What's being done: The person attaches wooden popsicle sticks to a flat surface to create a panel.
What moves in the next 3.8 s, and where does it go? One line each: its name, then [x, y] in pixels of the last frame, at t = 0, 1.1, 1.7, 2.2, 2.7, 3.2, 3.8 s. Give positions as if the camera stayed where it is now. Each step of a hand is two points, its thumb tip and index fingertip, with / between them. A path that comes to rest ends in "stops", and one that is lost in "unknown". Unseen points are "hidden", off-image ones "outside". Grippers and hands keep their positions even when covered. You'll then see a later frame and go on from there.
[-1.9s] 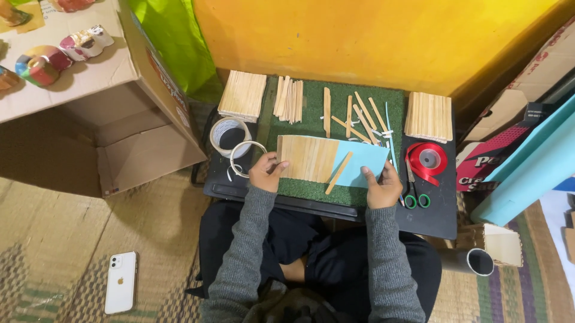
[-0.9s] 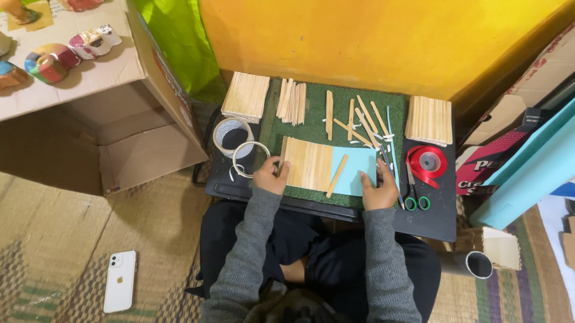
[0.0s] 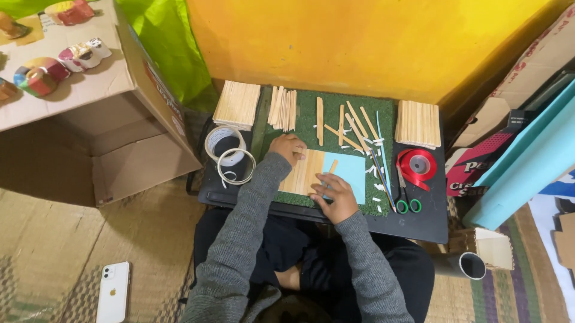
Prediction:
blue sheet with popsicle stick panel: [322, 174] [320, 171] [317, 173] [316, 171] [317, 171] [319, 181] [318, 186]
left hand: [305, 155]/[304, 148] [317, 181]/[315, 161] [312, 202]/[311, 191] [315, 208]/[311, 196] [317, 206]/[306, 188] [302, 205]/[303, 201] [292, 191]/[295, 180]
right hand: [311, 194]/[312, 185] [318, 188]/[323, 173] [319, 189]/[322, 177] [313, 194]/[320, 177] [315, 192]/[318, 179] [323, 206]/[321, 195] [327, 206]/[318, 196]

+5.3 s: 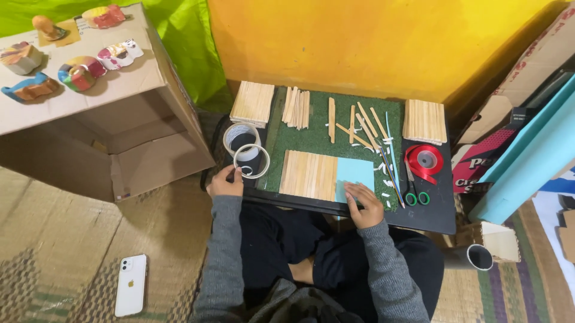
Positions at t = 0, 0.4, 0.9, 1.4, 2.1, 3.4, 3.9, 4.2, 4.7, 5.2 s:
thin white tape roll: [252, 161] [276, 163] [297, 170] [296, 172] [315, 209] [319, 221] [315, 217] [312, 216] [307, 223] [307, 222]
left hand: [240, 170]/[235, 169] [265, 174]/[261, 170] [285, 179]/[280, 177] [284, 180]/[279, 178] [307, 204]/[310, 205] [328, 246]/[332, 240] [325, 240]/[329, 234] [321, 237]/[325, 230] [315, 241]/[317, 239] [320, 236]/[323, 236]
right hand: [346, 192]/[344, 187] [342, 182]/[348, 177] [335, 182]/[342, 176] [339, 181]/[342, 178] [331, 225]/[331, 224] [338, 244]/[340, 238] [337, 241]/[346, 228] [332, 240]/[335, 235] [326, 243]/[325, 240] [326, 235]/[324, 242]

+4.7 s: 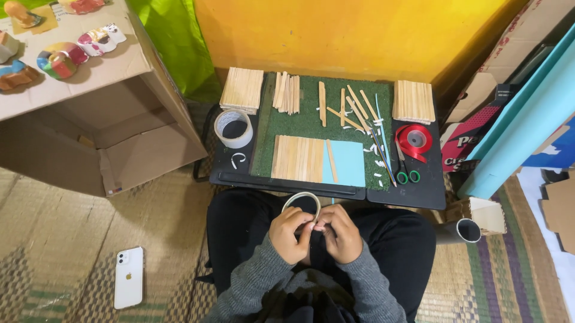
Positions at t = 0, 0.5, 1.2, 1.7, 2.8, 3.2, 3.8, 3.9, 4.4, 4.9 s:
thin white tape roll: [301, 209] [301, 208] [309, 198] [310, 201] [285, 163] [290, 145] [286, 152] stops
left hand: [310, 225]/[311, 224] [314, 220]/[317, 220] [322, 212]/[325, 208] [320, 214]/[320, 211] [291, 175]/[295, 176] [293, 159]/[299, 158] [312, 172]/[326, 160] [317, 170]/[329, 160] [320, 173]/[328, 168] [319, 174]/[329, 167]
right hand: [320, 227]/[319, 224] [320, 219]/[318, 227] [325, 214]/[325, 217] [324, 212]/[326, 216] [339, 188]/[355, 176] [339, 178]/[340, 163] [338, 179]/[334, 167] [339, 179]/[335, 169] [331, 181]/[337, 176] [333, 182]/[335, 171]

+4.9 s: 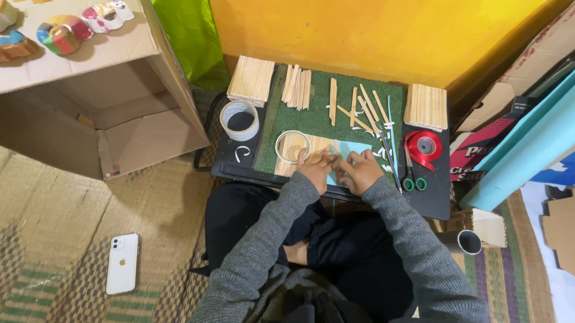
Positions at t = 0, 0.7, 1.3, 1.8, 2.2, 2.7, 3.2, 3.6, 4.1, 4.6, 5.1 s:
thin white tape roll: [293, 147] [293, 147] [293, 147] [293, 147] [293, 148] [305, 159] [305, 160] [303, 161] [300, 164] [308, 164] [291, 137]
left hand: [325, 172]/[336, 166] [325, 171]/[337, 164] [322, 173]/[338, 162] [323, 171]/[336, 163] [287, 164]/[292, 151] [308, 173]/[307, 171] [311, 178]/[310, 175] [308, 177]/[309, 177] [308, 179]/[306, 182] [314, 177]/[315, 180] [294, 152]/[297, 151]
right hand: [339, 181]/[342, 171] [342, 180]/[341, 165] [341, 176]/[343, 165] [341, 181]/[342, 173] [347, 182]/[347, 179] [321, 173]/[324, 165] [318, 178]/[323, 172] [323, 178]/[327, 174] [313, 178]/[313, 178] [322, 176]/[320, 180] [350, 168]/[356, 166]

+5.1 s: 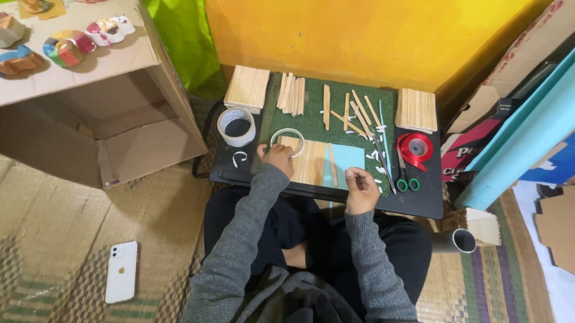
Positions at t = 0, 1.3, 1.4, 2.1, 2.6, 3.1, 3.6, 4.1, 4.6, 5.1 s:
left hand: [290, 157]/[293, 156] [329, 166]/[326, 161] [329, 167]/[326, 162] [329, 166]/[326, 162] [331, 162]/[325, 161] [330, 164]/[326, 161] [331, 165]/[325, 162] [331, 166]/[326, 163] [329, 165]/[325, 160] [325, 166]/[324, 163]
right hand: [345, 170]/[350, 168] [334, 147]/[350, 140] [333, 148]/[349, 142] [335, 149]/[349, 141] [335, 146]/[350, 140] [335, 143]/[351, 140] [334, 146]/[350, 142] [335, 148]/[350, 142] [330, 147]/[347, 140] [328, 145]/[343, 139]

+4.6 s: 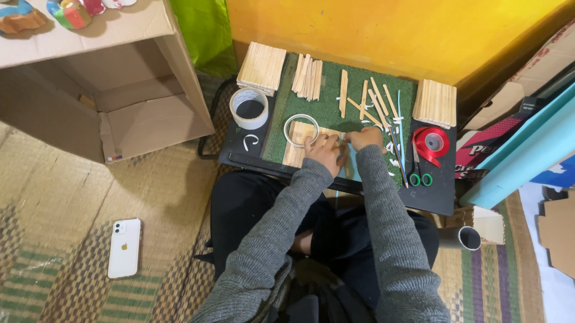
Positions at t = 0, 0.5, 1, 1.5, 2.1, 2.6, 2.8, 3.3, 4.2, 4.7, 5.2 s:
wooden popsicle stick: [347, 156] [347, 155] [345, 155] [345, 153] [342, 153] [349, 136] [344, 131] stops
left hand: [341, 156]/[338, 151] [337, 156]/[336, 153] [343, 153]/[337, 150] [341, 154]/[337, 150] [334, 144]/[337, 139] [339, 152]/[340, 158] [337, 147]/[338, 154] [336, 150]/[334, 157] [333, 151]/[331, 158] stops
right hand: [344, 137]/[361, 130] [343, 135]/[359, 130] [348, 137]/[356, 141] [342, 129]/[355, 138] [345, 150]/[348, 148] [348, 135]/[354, 131] [343, 145]/[350, 140] [338, 158]/[343, 153] stops

